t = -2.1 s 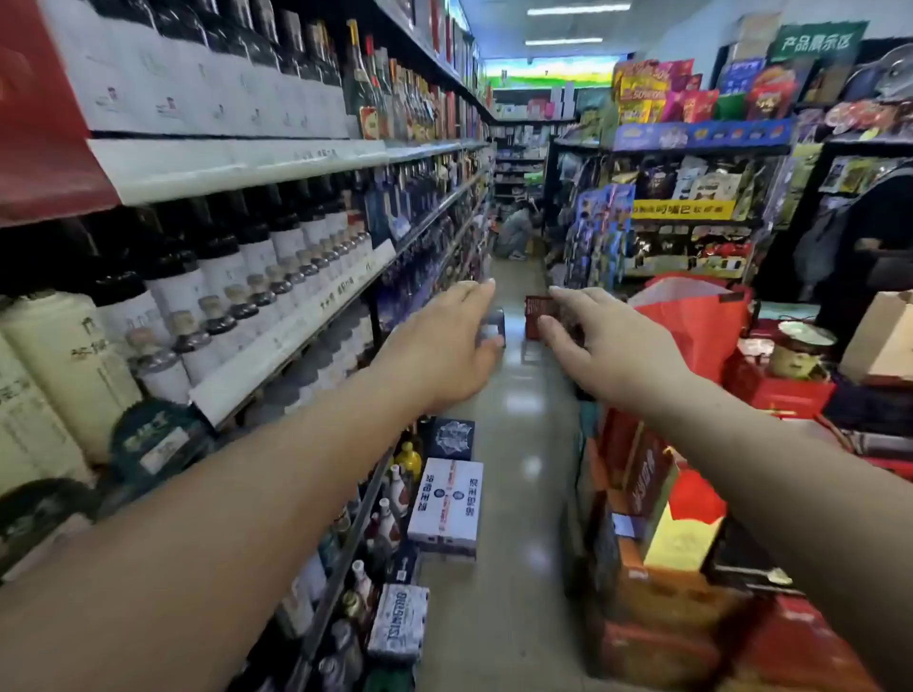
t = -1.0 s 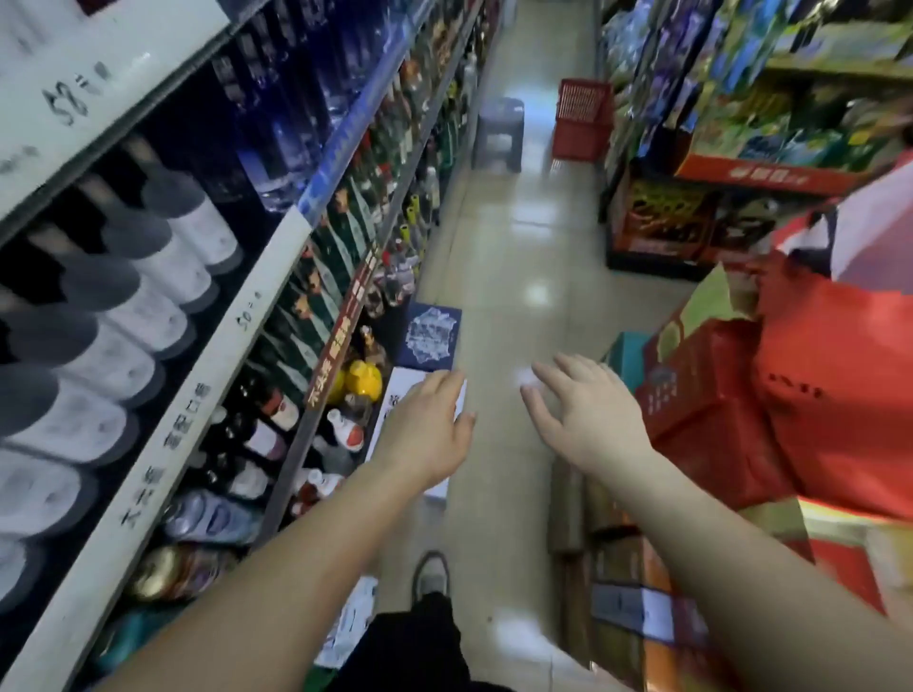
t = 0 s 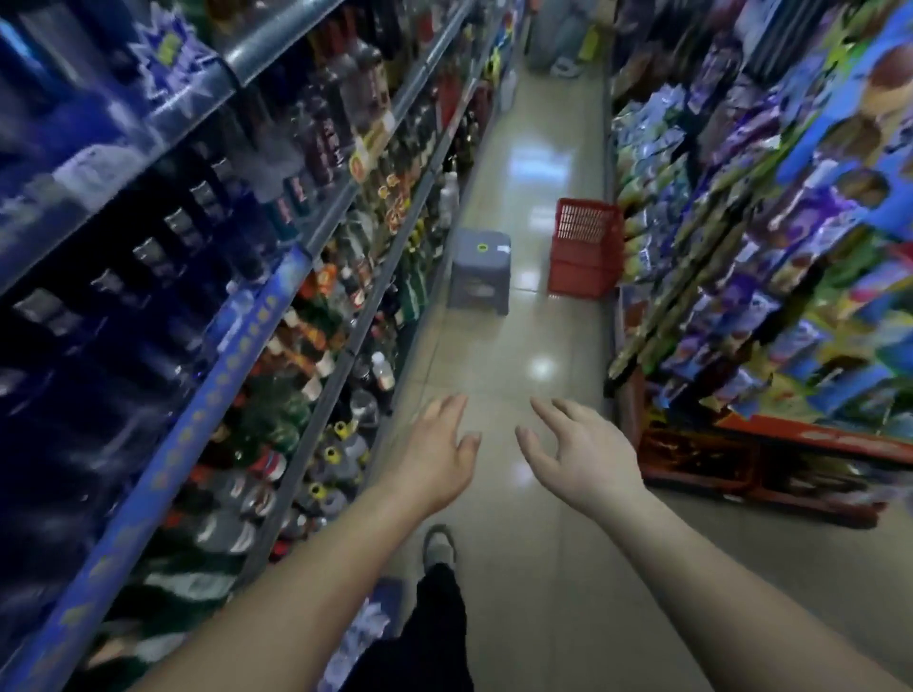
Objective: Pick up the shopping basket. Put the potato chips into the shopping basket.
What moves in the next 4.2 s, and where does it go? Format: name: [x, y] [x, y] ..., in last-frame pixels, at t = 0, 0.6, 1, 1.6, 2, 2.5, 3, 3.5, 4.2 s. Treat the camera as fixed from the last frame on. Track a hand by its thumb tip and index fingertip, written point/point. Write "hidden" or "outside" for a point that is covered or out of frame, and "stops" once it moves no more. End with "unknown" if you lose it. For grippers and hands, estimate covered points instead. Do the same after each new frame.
silver and yellow potato chip bag: hidden hidden hidden [641, 221] [641, 221] [641, 221] [641, 221] [640, 222] [631, 193]
left hand: [475, 426]/[458, 385] [564, 180]/[549, 167] [566, 120]/[556, 116] [651, 101]/[647, 101] [668, 84]/[668, 85] [647, 127]/[650, 132] [628, 195]/[635, 198] [628, 195]/[637, 193] [630, 161]/[631, 155]
right hand: [522, 430]/[535, 404] [586, 194]/[594, 202] [592, 125]/[598, 128] [675, 100]/[679, 109] [689, 105]/[689, 115] [658, 144]/[661, 149] [642, 204]/[643, 202] [645, 212]/[656, 215] [658, 153]/[665, 159]

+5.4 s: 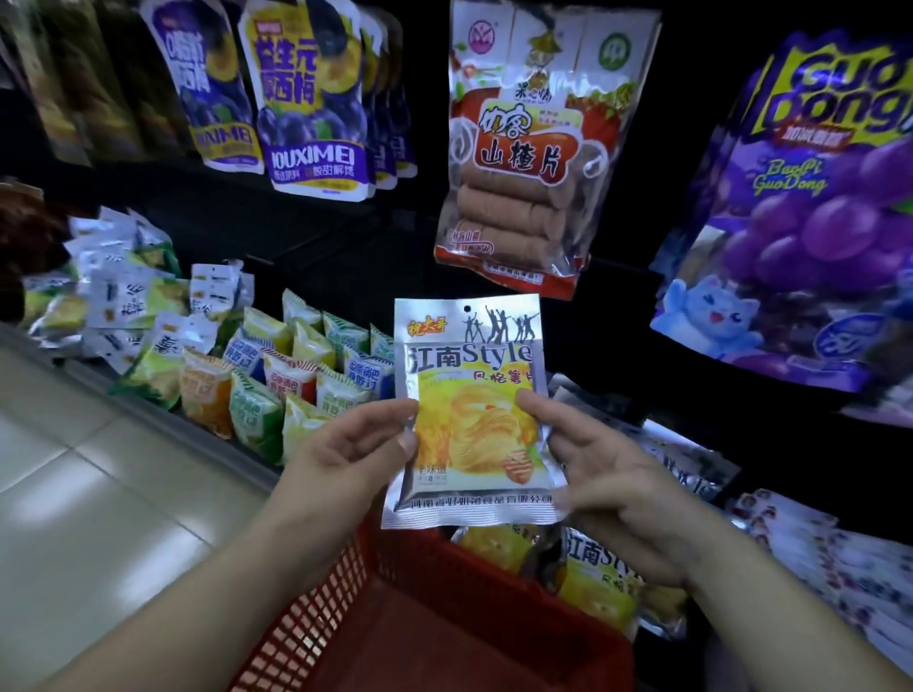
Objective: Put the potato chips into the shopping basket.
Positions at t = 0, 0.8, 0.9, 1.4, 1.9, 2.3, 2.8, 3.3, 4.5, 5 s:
silver and yellow potato chip bag: [471, 414] [482, 395] [500, 397] [484, 475] [484, 471] [477, 420] [462, 453] [429, 429] hidden [422, 525]
silver and yellow potato chip bag: [425, 429] [425, 429] [425, 429] [425, 429] [425, 429] [425, 429] [425, 429] [425, 429] [425, 429] [426, 458]
left hand: [410, 441]/[416, 408] [472, 494]/[493, 503] [492, 515]/[538, 511] [437, 452]/[436, 401] [434, 448]/[429, 397] [509, 493]/[475, 397] [423, 471]/[449, 446] [371, 451]/[371, 399] [371, 511]/[389, 509] [405, 480]/[405, 482]
right hand: [539, 494]/[519, 401] [489, 453]/[494, 384] [503, 433]/[509, 398] [513, 450]/[525, 384] [500, 461]/[513, 402] [506, 467]/[494, 395] [498, 435]/[535, 342] [463, 432]/[460, 424] [409, 528]/[406, 518] [451, 455]/[443, 452]

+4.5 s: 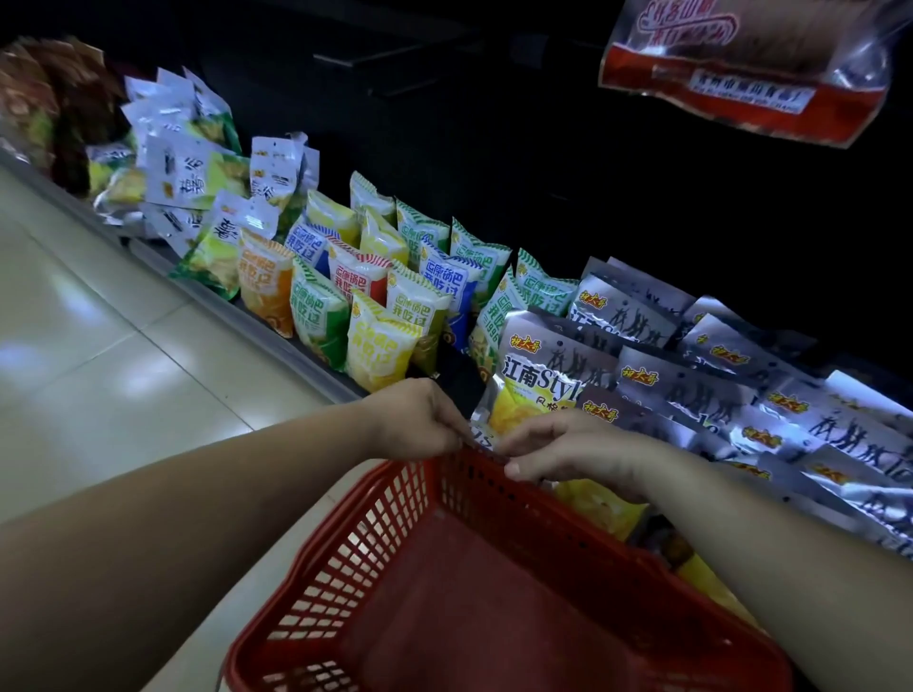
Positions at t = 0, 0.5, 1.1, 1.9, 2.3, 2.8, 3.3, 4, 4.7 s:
silver and yellow potato chip bag: [531, 385] [531, 380] [544, 365] hidden hidden hidden hidden hidden hidden
left hand: [454, 440]/[475, 441] [499, 409]/[497, 412] [498, 418]/[504, 419] [615, 354]/[622, 314] [624, 364]/[621, 285] [574, 337]/[593, 283] [689, 428]/[662, 269] [613, 436]/[616, 301] [584, 409]/[586, 290]
right hand: [506, 469]/[499, 456] [559, 386]/[548, 380] [572, 355]/[577, 356] [727, 377]/[777, 287] [744, 410]/[808, 307] [774, 392]/[796, 315] [814, 351]/[863, 255] [797, 395]/[859, 273] [801, 411]/[838, 294]

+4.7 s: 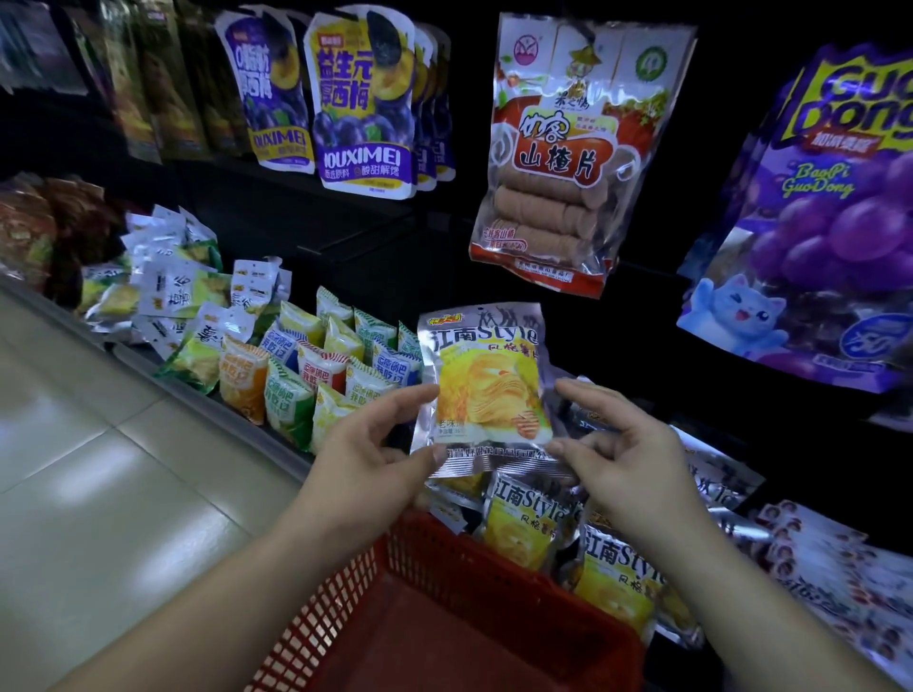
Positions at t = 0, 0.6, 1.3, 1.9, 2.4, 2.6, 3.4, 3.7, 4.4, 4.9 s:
silver and yellow potato chip bag: [486, 390] [480, 407] [490, 437] [495, 479] [511, 473] [501, 432] [487, 426] [462, 393] [458, 435] [436, 481]
silver and yellow potato chip bag: hidden hidden hidden hidden hidden hidden hidden [442, 461] [449, 445] [453, 436]
left hand: [442, 448]/[439, 388] [451, 454]/[464, 409] [472, 444]/[456, 392] [450, 436]/[453, 397] [464, 461]/[441, 371] [470, 466]/[469, 407] [464, 460]/[447, 454] [418, 415]/[407, 387] [415, 453]/[421, 420] [413, 452]/[416, 455]
right hand: [554, 443]/[557, 384] [521, 448]/[511, 396] [531, 464]/[518, 407] [506, 465]/[511, 411] [535, 432]/[574, 367] [523, 451]/[541, 388] [508, 424]/[551, 337] [471, 396]/[488, 360] [461, 490]/[461, 474] [484, 419]/[483, 407]

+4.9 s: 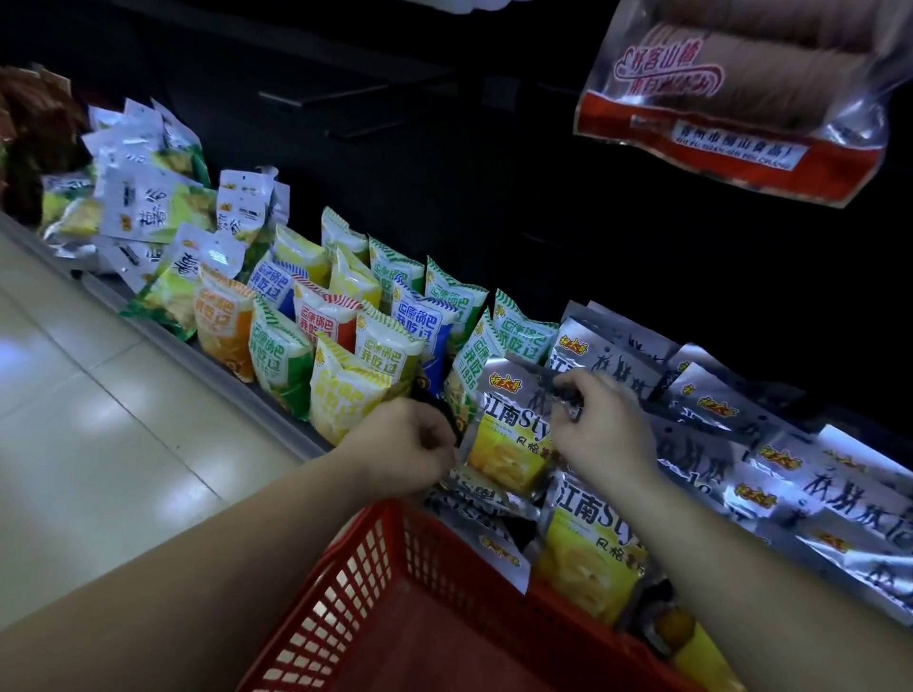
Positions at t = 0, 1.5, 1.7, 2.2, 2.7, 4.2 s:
silver and yellow potato chip bag: [511, 428] outside outside outside [786, 634] [826, 585]
left hand: [450, 447]/[453, 452] [579, 580]/[536, 298] [659, 610]/[693, 376] [557, 462]/[500, 392] [557, 494]/[527, 471] outside/[850, 684]
right hand: [553, 403]/[552, 384] [780, 597]/[878, 447] [754, 630]/[820, 471] [768, 577]/[809, 460] [770, 627]/[849, 451] [757, 555]/[785, 487]

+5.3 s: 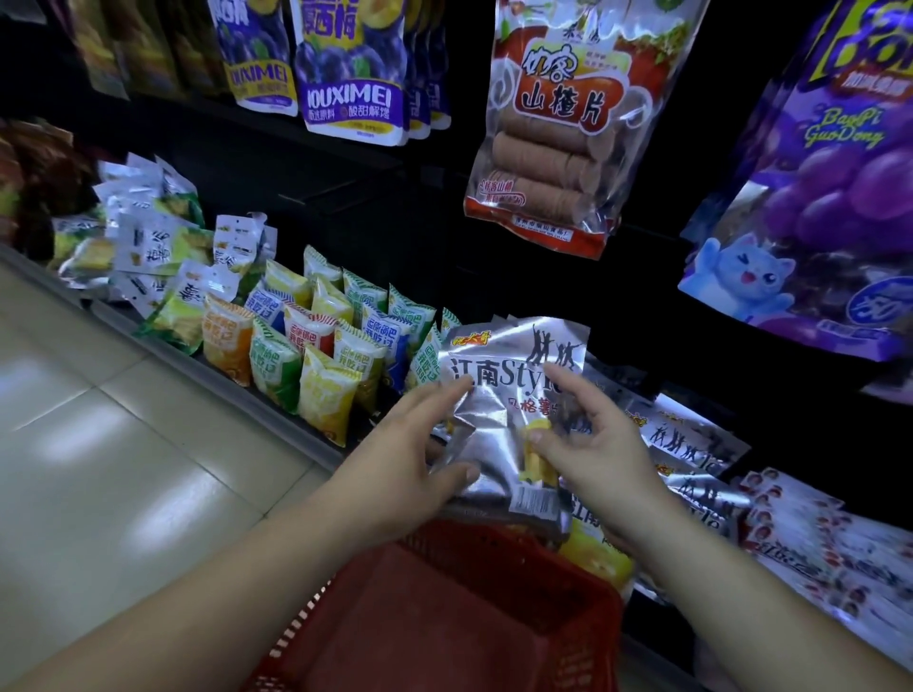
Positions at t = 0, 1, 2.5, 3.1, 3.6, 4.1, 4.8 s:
silver and yellow potato chip bag: [508, 421] [472, 469] [450, 439] [450, 439] hidden hidden hidden
silver and yellow potato chip bag: hidden hidden [460, 391] [469, 367] [483, 371] [494, 442] [544, 439]
left hand: [476, 467]/[471, 371] [469, 445]/[471, 379] [412, 388]/[431, 383] [435, 390]/[442, 382] [456, 351]/[455, 340] [476, 405]/[471, 346] [488, 399]/[464, 330]
right hand: [527, 430]/[544, 365] [525, 406]/[528, 361] [476, 382]/[471, 376] [495, 346]/[494, 346] [526, 320]/[538, 305] [511, 421]/[531, 357] [553, 420]/[585, 337]

